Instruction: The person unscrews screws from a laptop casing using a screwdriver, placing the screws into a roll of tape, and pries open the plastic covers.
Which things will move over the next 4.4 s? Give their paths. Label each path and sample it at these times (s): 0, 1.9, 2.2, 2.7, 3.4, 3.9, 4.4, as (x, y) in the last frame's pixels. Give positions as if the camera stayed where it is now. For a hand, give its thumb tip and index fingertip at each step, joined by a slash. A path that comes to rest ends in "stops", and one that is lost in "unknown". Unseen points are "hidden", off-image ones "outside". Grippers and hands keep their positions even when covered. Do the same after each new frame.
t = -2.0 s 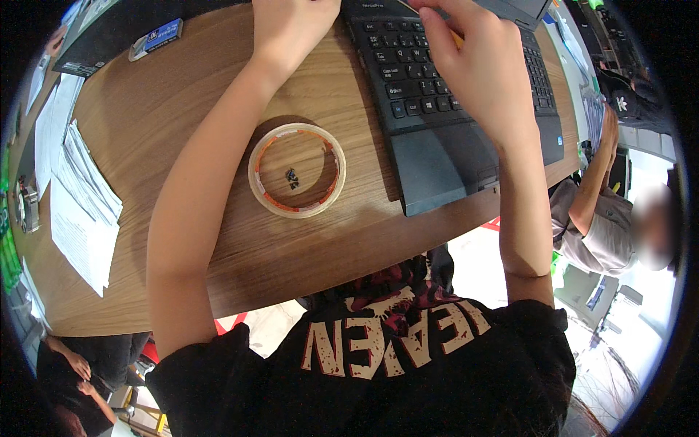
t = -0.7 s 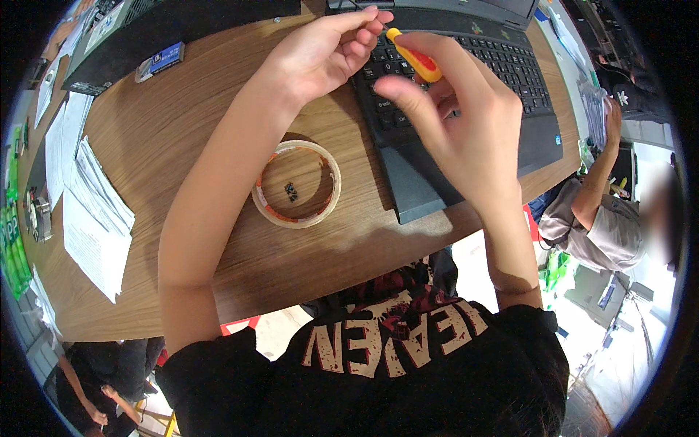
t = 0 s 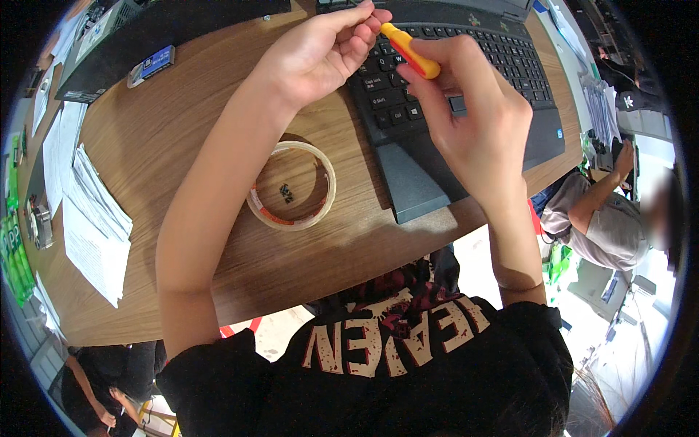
yellow and red screwdriver: (391, 33) (386, 21) (382, 27) (371, 19) (402, 155) (360, 150) (430, 119)
left hand: (360, 7)/(377, 21) outside/(372, 10) (357, 0)/(371, 14) outside/(367, 11) outside outside outside
right hand: (389, 71)/(415, 47) (401, 50)/(418, 39) (387, 53)/(424, 59) (373, 39)/(414, 62) (415, 139)/(413, 133) (357, 119)/(365, 136) (446, 83)/(433, 101)

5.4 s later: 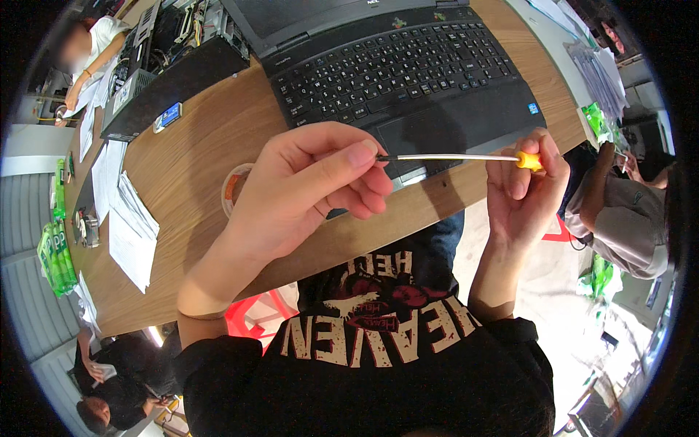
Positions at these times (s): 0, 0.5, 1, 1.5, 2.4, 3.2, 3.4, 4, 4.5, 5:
yellow and red screwdriver: (524, 161) (536, 193) (518, 182) (557, 156) (523, 34) (516, 33) (515, 33) (511, 27) (510, 30) (505, 21)
small black screw: (380, 158) (383, 146) (395, 121) (475, 76) outside outside outside outside hidden hidden
left hand: (356, 138)/(379, 148) (369, 132)/(379, 138) (380, 111)/(389, 114) (403, 58)/(414, 76) unknown
right hand: (552, 140)/(530, 149) (575, 193)/(547, 183) (536, 184)/(517, 172) (576, 161)/(564, 150) (519, 35)/(522, 31) (516, 35)/(516, 29) (515, 36)/(515, 29) (516, 44)/(515, 33) (509, 30)/(519, 33) (508, 24)/(521, 25)

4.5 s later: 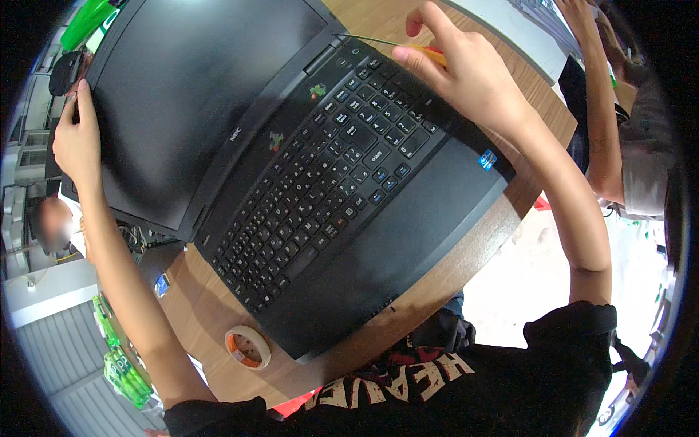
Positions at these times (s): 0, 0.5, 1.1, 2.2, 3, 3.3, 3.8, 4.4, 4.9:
yellow and red screwdriver: (413, 49) (402, 37) (385, 40) (395, 43) (407, 45) (406, 43) (403, 58) (419, 35) (411, 36)
left hand: (86, 85)/(75, 97) (92, 78)/(79, 90) (84, 93)/(73, 94) (383, 33)/(399, 42) (390, 26)/(398, 36) (389, 26)/(408, 34) (396, 38)/(414, 48) (403, 24)/(419, 32) (402, 27)/(422, 40)
right hand: (412, 51)/(428, 45) (408, 39)/(427, 25) (402, 38)/(406, 37) (403, 54)/(408, 51) (421, 60)/(439, 40) (416, 55)/(440, 45) (417, 60)/(435, 68) (443, 52)/(453, 38) (427, 22)/(427, 64)

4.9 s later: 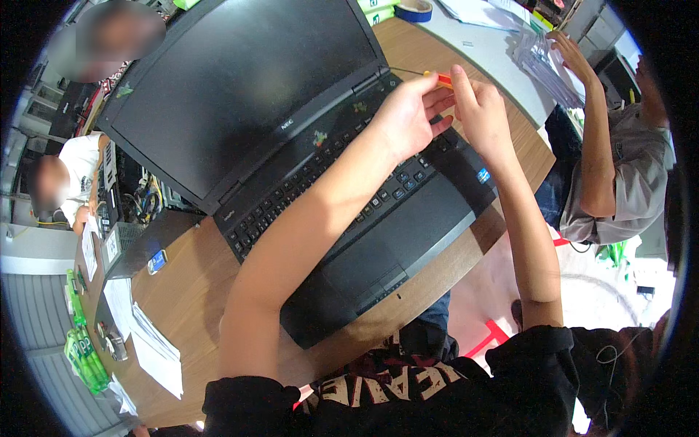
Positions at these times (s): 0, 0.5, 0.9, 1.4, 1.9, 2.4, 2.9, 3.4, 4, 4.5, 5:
yellow and red screwdriver: (440, 78) (431, 84) (433, 82) (463, 75) (462, 198) (485, 221) (493, 280) (446, 339) (437, 334) (420, 322) (426, 317)
small black screw: hidden hidden hidden hidden hidden hidden (285, 342) (319, 348) (322, 340) (313, 327) (320, 319)
left hand: (435, 70)/(447, 81) (437, 78)/(443, 92) (444, 73)/(454, 86) (255, 220)/(266, 202) (237, 333)/(233, 328) (237, 331)/(235, 329) (277, 343)/(285, 340) (309, 336)/(322, 347) (314, 333)/(326, 340) (302, 322)/(313, 325) (274, 312)/(298, 316)
right hand: (454, 69)/(447, 100) (451, 99)/(456, 93) (453, 78)/(462, 85) (486, 79)/(479, 79) (497, 202)/(476, 202) (521, 238)/(488, 214) (512, 264)/(495, 263) (467, 348)/(464, 313) (451, 345)/(456, 310) (421, 332)/(428, 314) (430, 324)/(438, 307)

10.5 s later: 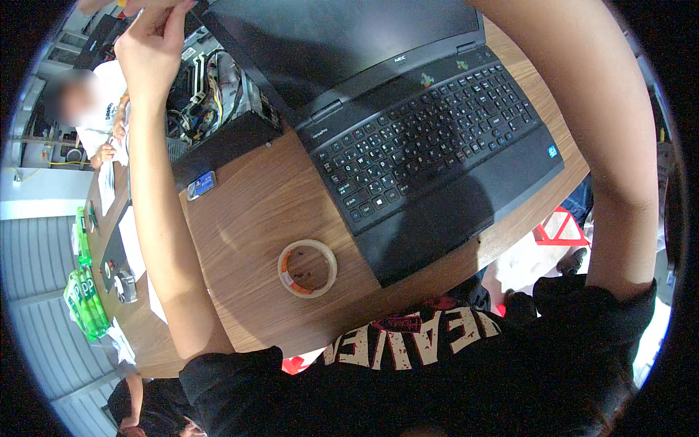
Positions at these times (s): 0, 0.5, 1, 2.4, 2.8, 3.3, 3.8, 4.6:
yellow and red screwdriver: hidden hidden hidden (291, 259) (287, 257) (340, 258) (448, 242) (467, 247)
small black screw: hidden hidden hidden (292, 264) (288, 266) (280, 294) (327, 281) (344, 287)
left hand: outside (177, 12)/(168, 7) (209, 40)/(202, 38) (264, 295)/(268, 288) (265, 294)/(267, 288) (280, 294)/(274, 274) (319, 297)/(320, 280) (329, 300)/(338, 286)

